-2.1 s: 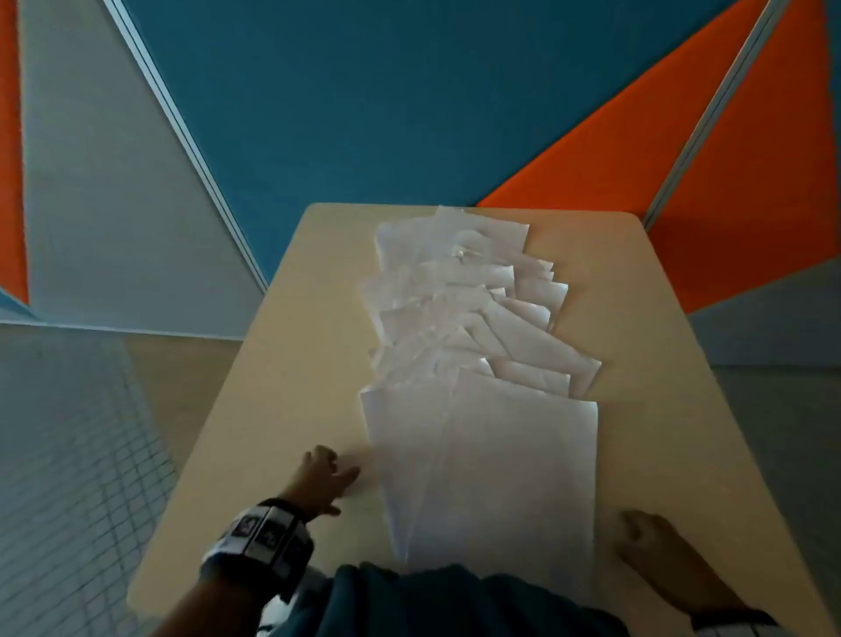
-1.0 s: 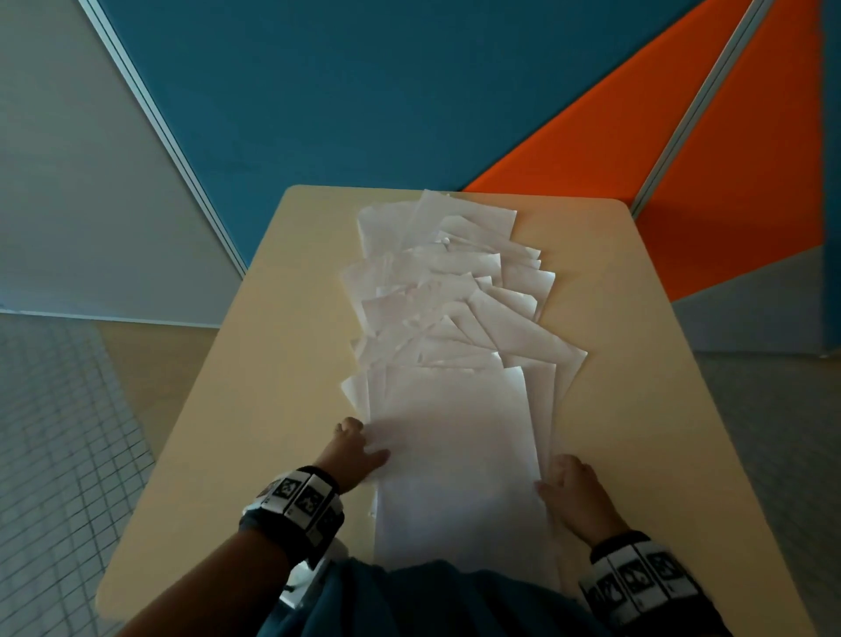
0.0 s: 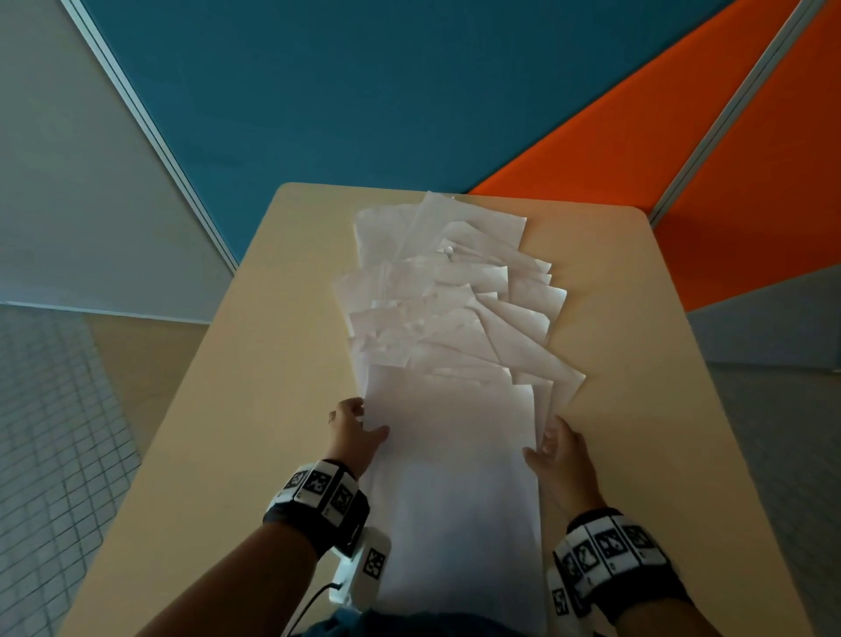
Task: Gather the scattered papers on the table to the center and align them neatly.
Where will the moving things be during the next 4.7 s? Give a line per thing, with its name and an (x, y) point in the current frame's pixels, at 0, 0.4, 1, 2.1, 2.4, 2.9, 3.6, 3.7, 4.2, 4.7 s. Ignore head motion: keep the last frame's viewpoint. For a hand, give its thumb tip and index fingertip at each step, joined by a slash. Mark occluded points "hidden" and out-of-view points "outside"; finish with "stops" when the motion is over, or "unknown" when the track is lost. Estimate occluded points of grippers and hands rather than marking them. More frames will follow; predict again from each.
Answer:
pile of white paper sheets: (453, 374) (458, 370) (454, 368) (458, 391) (454, 390) (449, 374) (451, 356) (452, 352) (448, 340) (451, 334)
left hand: (385, 428)/(358, 406) (388, 416)/(362, 395) (397, 393)/(355, 365) (409, 482)/(371, 451) (387, 448)/(356, 416) (392, 413)/(372, 383) (393, 343)/(370, 333) (386, 338)/(354, 321) (394, 318)/(361, 308) (400, 293)/(376, 285)
right hand: (527, 457)/(551, 429) (536, 429)/(564, 401) (529, 404)/(560, 373) (520, 510)/(554, 484) (525, 472)/(555, 458) (518, 430)/(542, 416) (512, 367)/(523, 364) (526, 360)/(538, 359) (513, 329)/(522, 320) (501, 303)/(518, 292)

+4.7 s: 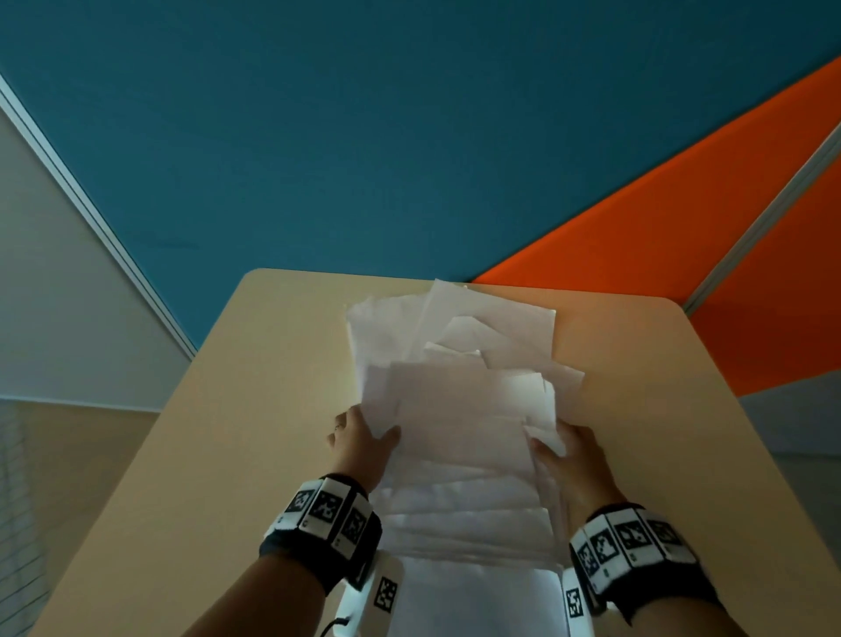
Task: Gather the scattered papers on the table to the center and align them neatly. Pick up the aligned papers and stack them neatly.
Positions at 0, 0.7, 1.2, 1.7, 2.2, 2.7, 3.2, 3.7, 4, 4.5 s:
pile of white paper sheets: (463, 479) (465, 462) (462, 444) (465, 448) (459, 492) (456, 517) (459, 547) (467, 585) (470, 593) (469, 553)
left hand: (393, 427)/(361, 410) (377, 383)/(325, 369) (386, 357)/(348, 343) (372, 385)/(345, 371) (361, 465)/(342, 447) (363, 509)/(348, 488) outside/(343, 599) outside outside outside
right hand: (530, 438)/(548, 416) (567, 407)/(580, 406) (531, 373)/(551, 341) (573, 416)/(579, 429) (575, 496)/(585, 501) (575, 562)/(587, 549) outside outside outside outside

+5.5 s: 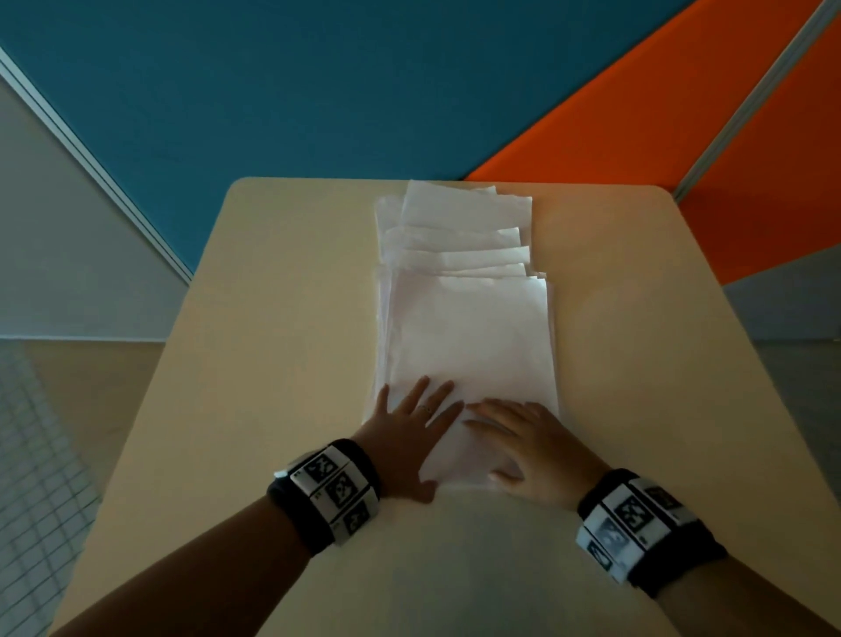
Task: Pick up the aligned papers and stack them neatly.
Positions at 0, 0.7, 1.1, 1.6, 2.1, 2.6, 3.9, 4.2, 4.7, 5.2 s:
pile of white paper sheets: (465, 328) (468, 327) (464, 326) (465, 318) (461, 310) (467, 266) (519, 424) (507, 439) (539, 441) (522, 499)
left hand: (437, 485)/(459, 395) (413, 345)/(349, 318) (402, 328)/(368, 324) (409, 309)/(389, 301) (405, 313)/(399, 276) (388, 319)/(376, 292) (388, 492)/(362, 459) (388, 491)/(369, 465) (400, 503)/(390, 460) (424, 517)/(416, 436)
right hand: (492, 488)/(467, 424) (530, 356)/(561, 340) (519, 332)/(550, 325) (520, 341)/(542, 316) (503, 353)/(511, 315) (520, 340)/(522, 307) (612, 510)/(730, 623) (625, 511)/(731, 636) (647, 500)/(776, 630) (625, 513)/(663, 543)

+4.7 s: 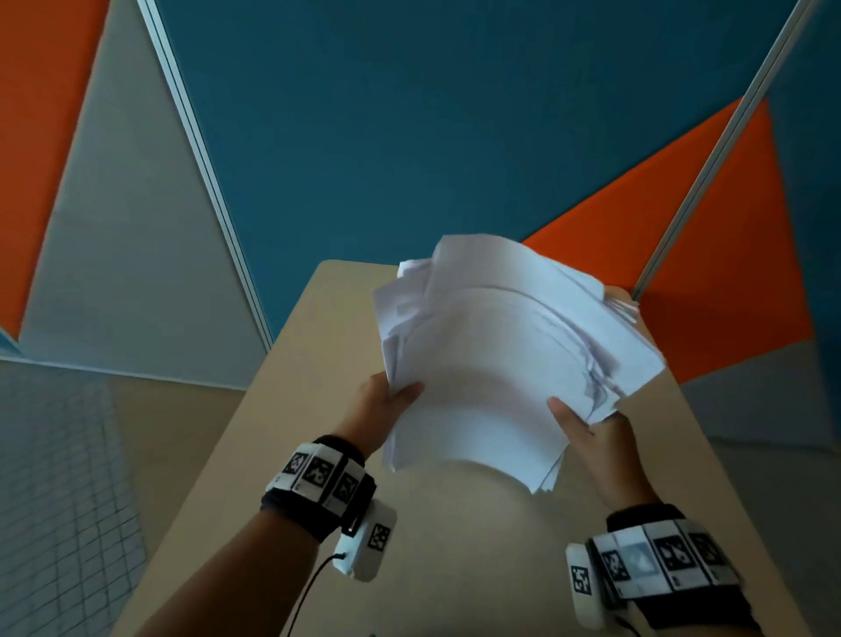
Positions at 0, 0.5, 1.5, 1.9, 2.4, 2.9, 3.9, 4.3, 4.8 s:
pile of white paper sheets: (493, 361) (486, 402) (493, 405) (497, 409) (503, 413) (500, 417) (500, 430) (498, 416) (492, 415)
left hand: (425, 380)/(419, 383) (436, 394)/(434, 363) (451, 369)/(447, 347) (443, 310)/(438, 335) (458, 329)/(453, 335) (441, 326)/(431, 332) (455, 381)/(458, 358) (462, 357)/(460, 337) (440, 330)/(451, 343)
right hand: (551, 406)/(594, 441) (542, 416)/(568, 444) (556, 414)/(566, 393) (569, 378)/(571, 336) (584, 377)/(563, 350) (566, 382)/(561, 355) (558, 414)/(563, 379) (555, 422)/(563, 391) (555, 379)/(551, 342)

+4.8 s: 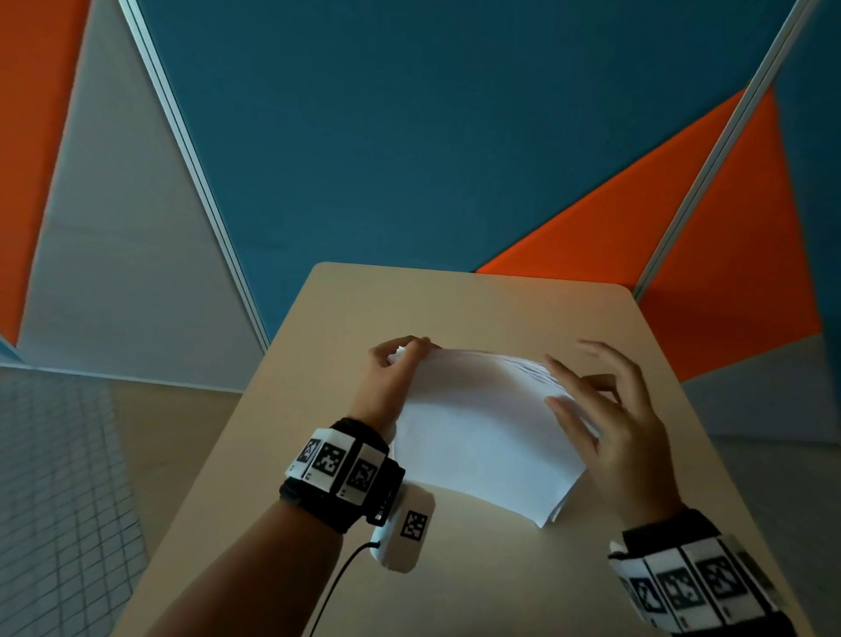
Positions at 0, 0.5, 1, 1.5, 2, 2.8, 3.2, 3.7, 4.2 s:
pile of white paper sheets: (486, 431) (489, 432) (494, 440) (492, 446) (486, 433) (470, 395) stops
left hand: (432, 342)/(443, 355) (442, 348)/(435, 355) (444, 409)/(451, 377) (440, 480)/(432, 458) (447, 453)/(441, 434) (418, 424)/(410, 415) (415, 431)/(397, 405) (409, 435)/(398, 409) (399, 449)/(386, 431)
right hand: (552, 394)/(548, 354) (562, 391)/(564, 360) (554, 453)/(551, 413) (529, 516)/(527, 482) (525, 494)/(522, 480) (534, 420)/(532, 408) (537, 442)/(531, 414) (536, 446)/(531, 418) (542, 459)/(556, 447)

